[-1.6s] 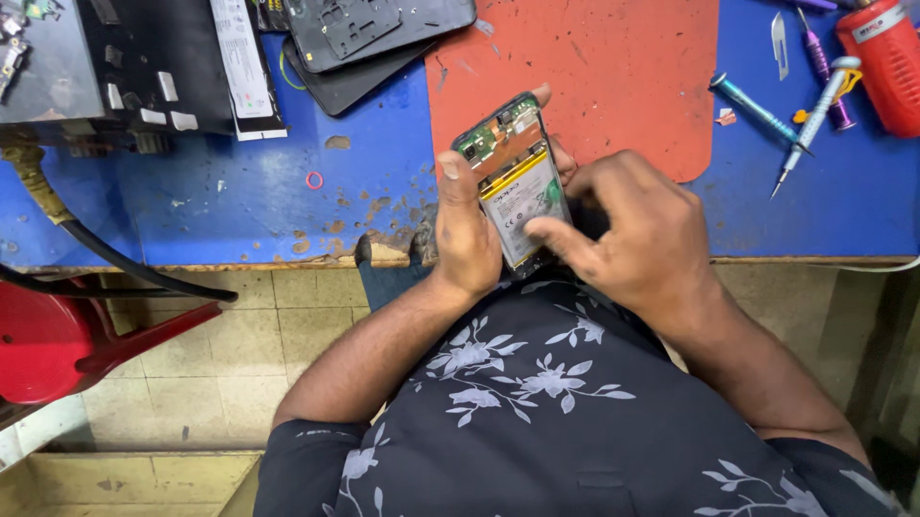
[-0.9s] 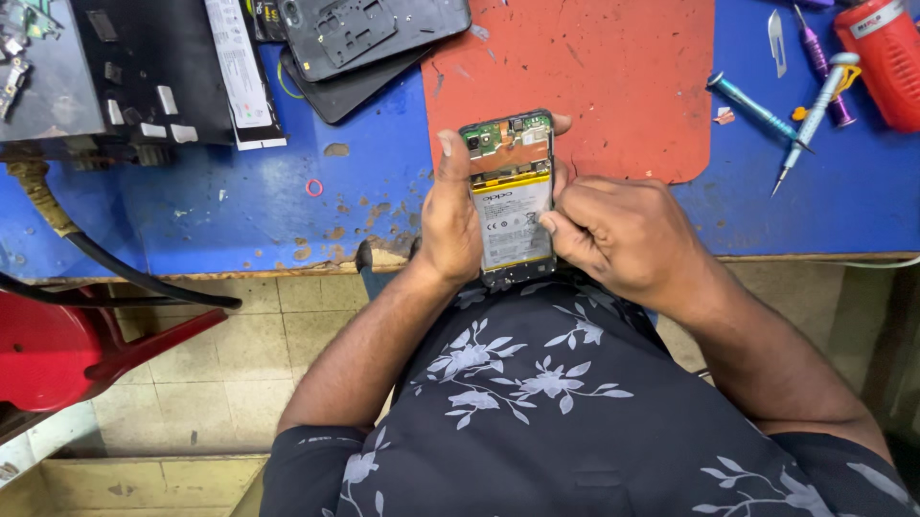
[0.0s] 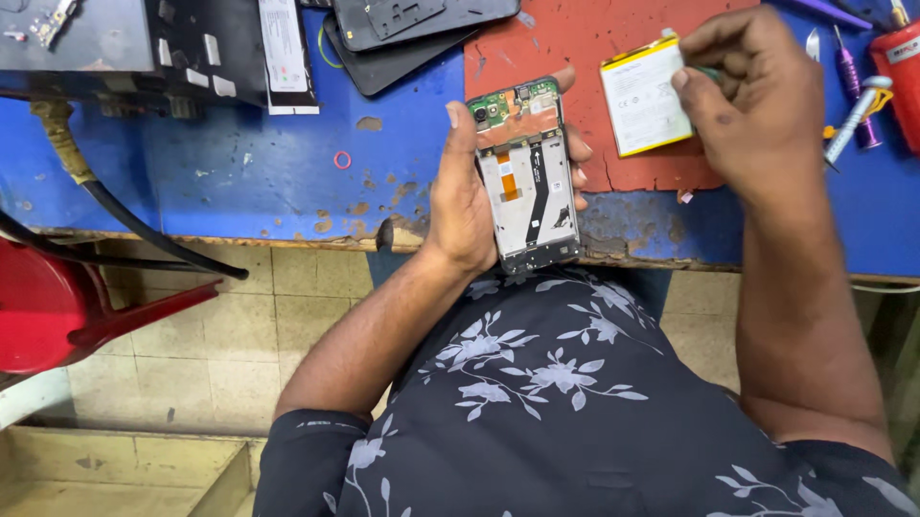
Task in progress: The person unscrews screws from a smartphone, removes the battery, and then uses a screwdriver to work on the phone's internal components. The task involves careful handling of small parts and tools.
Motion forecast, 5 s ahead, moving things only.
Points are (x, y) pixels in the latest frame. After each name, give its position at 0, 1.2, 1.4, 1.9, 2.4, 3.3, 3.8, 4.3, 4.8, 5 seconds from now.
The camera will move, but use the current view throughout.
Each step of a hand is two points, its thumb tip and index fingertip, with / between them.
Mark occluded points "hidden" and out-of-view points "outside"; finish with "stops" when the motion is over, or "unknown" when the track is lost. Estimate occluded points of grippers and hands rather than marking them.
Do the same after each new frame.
smartphone chassis: (525, 175) (558, 207) (564, 176) (555, 186) (554, 191) (528, 147) (527, 146) (533, 139) (566, 139) (589, 114)
white phone battery with yellow edges: (647, 98) (628, 78) stops
left hand: (443, 107)/(561, 86) (533, 139)/(599, 132) (538, 146)/(601, 128) (513, 123)/(596, 115) (516, 126)/(600, 108) (442, 102)/(509, 41) (461, 127)/(504, 59) (536, 169)/(503, 48) (550, 187)/(515, 37) (513, 169)/(496, 26)
right hand: (687, 78)/(692, 62) (566, 192)/(576, 173) (562, 191)/(582, 176) (558, 176)/(559, 169) (555, 171)/(577, 167) (538, 242)/(584, 178) (532, 240)/(541, 172) (556, 238)/(554, 171) (590, 224)/(585, 158) (623, 197)/(620, 130)

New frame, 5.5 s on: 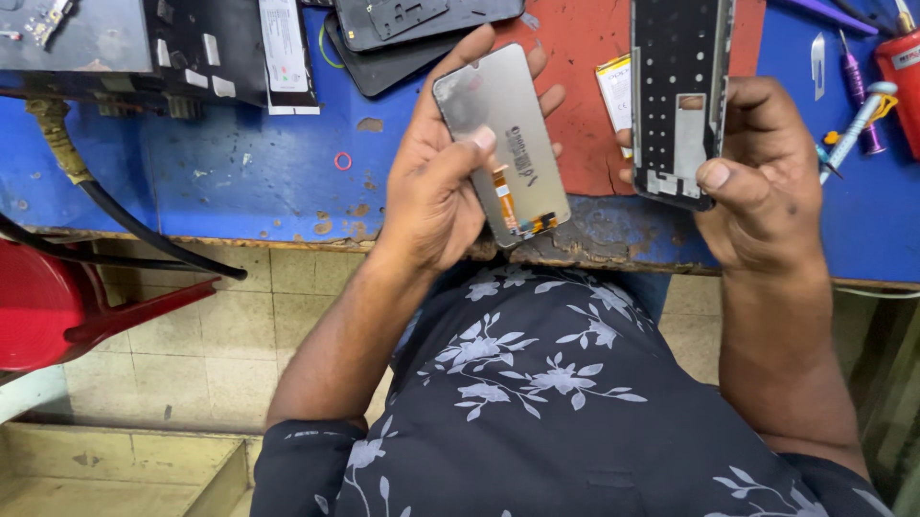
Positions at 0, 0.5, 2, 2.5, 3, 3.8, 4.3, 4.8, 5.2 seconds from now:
smartphone chassis: (680, 93) (685, 103) (490, 153) (574, 149) (571, 136) (571, 138) (577, 139) (593, 136) (593, 130)
white phone battery with yellow edges: (617, 93) (617, 93) (639, 94) (688, 58) stops
phone display panel with orange flex cable: (502, 144) (381, 173) (315, 175) stops
steel scalpel blade: (818, 66) (818, 66) (818, 66) (812, 62) (782, 86) (716, 156) (545, 121) (543, 107) (547, 103)
left hand: (488, 140)/(483, 37) (374, 163)/(372, 127) (443, 203)/(402, 74) (551, 207)/(511, 95) (525, 194)/(516, 84) (517, 203)/(493, 98) (523, 199)/(489, 89) (530, 196)/(509, 129) (530, 189)/(513, 129)
right hand: (707, 165)/(705, 107) (735, 166)/(716, 123) (617, 142)/(675, 52) (830, 79)/(844, 63) (800, 112)/(807, 102) (734, 174)/(741, 164) (565, 145)/(562, 129) (553, 127)/(551, 114) (561, 129)/(554, 115)

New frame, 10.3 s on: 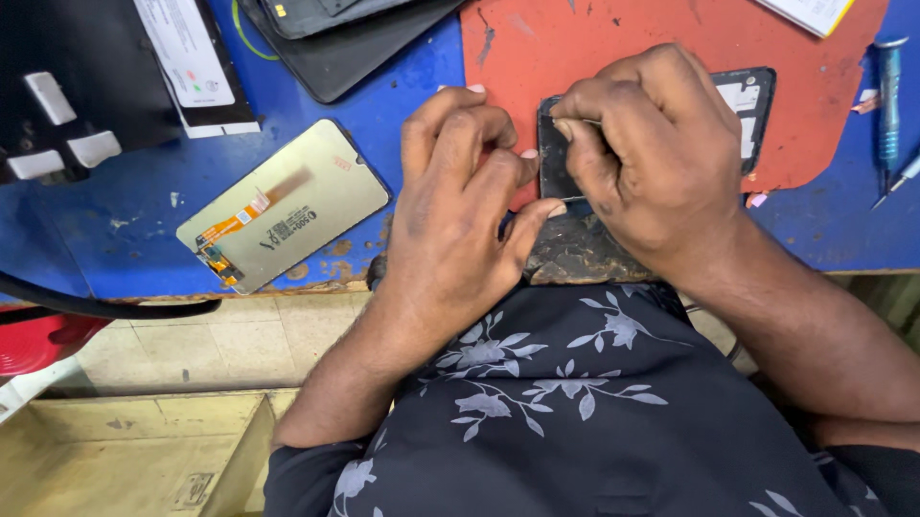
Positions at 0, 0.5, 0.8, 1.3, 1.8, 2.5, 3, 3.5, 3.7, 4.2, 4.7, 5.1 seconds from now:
smartphone chassis: (651, 134) (643, 152) (619, 193) (554, 168) (547, 153) (550, 170) stops
steel scalpel blade: (575, 119) (793, 78) (779, 128) stops
red electric rotary tool: hidden hidden outside outside outside (869, 99) (870, 108) (850, 129) (834, 133) (813, 140) (802, 147) (786, 150)
left hand: (550, 211)/(526, 171) (550, 228)/(541, 107) (566, 269)/(463, 125) (563, 36)/outside (591, 14)/(662, 37) (624, 53)/(668, 94) (625, 54)/(665, 94) (630, 56)/(674, 93) (633, 56)/(676, 94) (629, 62)/(675, 93) (639, 58)/(679, 94) (638, 60)/(681, 91)
right hand: (568, 119)/(576, 115) (803, 91)/(815, 84) outside outside (881, 124)/outside (831, 106)/(872, 56) (830, 112)/(874, 64) (818, 122)/(848, 87) (805, 129)/(836, 92) (770, 168)/(813, 99) (766, 178)/(802, 104) (762, 180)/(787, 104)

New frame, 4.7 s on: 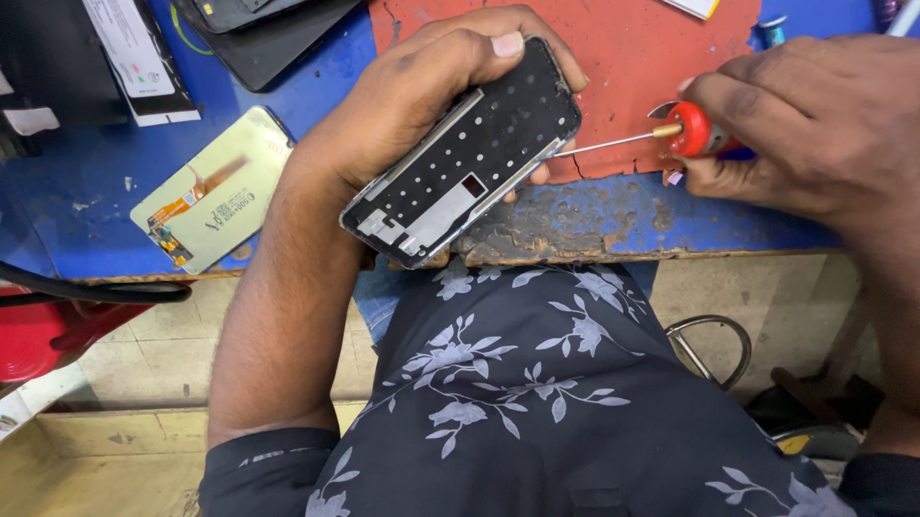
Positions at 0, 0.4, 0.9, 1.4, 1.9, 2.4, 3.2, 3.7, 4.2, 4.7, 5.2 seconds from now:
smartphone chassis: (463, 152) (460, 153) (460, 154) (467, 151) (466, 148) (466, 145) (473, 131) (485, 114) (473, 98) (451, 94) (455, 88)
red electric rotary tool: (699, 131) (685, 134) (666, 143) (646, 153) (622, 165) (598, 178) (575, 194) (582, 197) (599, 202) (603, 219) (602, 231)
left hand: (511, 49)/(565, 83) (508, 50)/(565, 80) (504, 51)/(559, 88) (512, 43)/(570, 75) (509, 33)/(567, 64) (508, 26)/(560, 56) (491, 7)/(560, 37) outside/(551, 37) outside/(532, 15) outside/(478, 20) outside/(415, 27)
right hand: (685, 166)/(698, 93) (682, 168)/(685, 94) (663, 182)/(671, 103) (644, 174)/(648, 111) (613, 195)/(630, 124) (596, 204)/(602, 135) (575, 186)/(578, 153) (583, 185)/(591, 160) (586, 216)/(612, 155) (584, 228)/(619, 177) (580, 237)/(613, 192)

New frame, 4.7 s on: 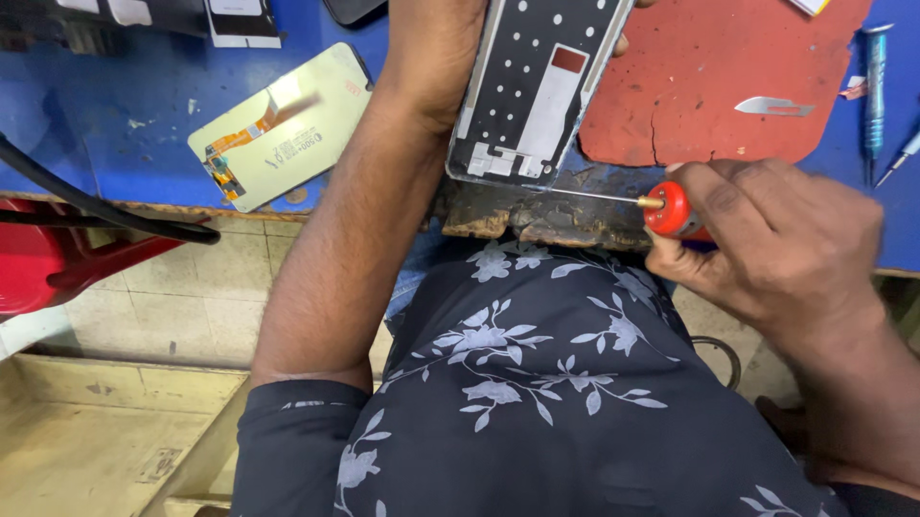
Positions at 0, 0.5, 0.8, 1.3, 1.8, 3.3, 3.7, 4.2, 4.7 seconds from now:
smartphone chassis: (540, 60) (535, 56) (539, 55) (539, 58) (547, 59) (500, 9) outside outside (525, 22)
red electric rotary tool: (676, 213) (672, 224) (674, 225) (663, 227) (648, 226) (665, 216) (662, 207) (645, 210) (724, 189)
right hand: (643, 221)/(692, 174) (637, 230)/(685, 188) (638, 230)/(685, 189) (631, 232)/(678, 188) (619, 224)/(662, 189) (624, 221)/(661, 172) (617, 208)/(665, 163) (590, 210)/(644, 163) (675, 202)/(714, 158)

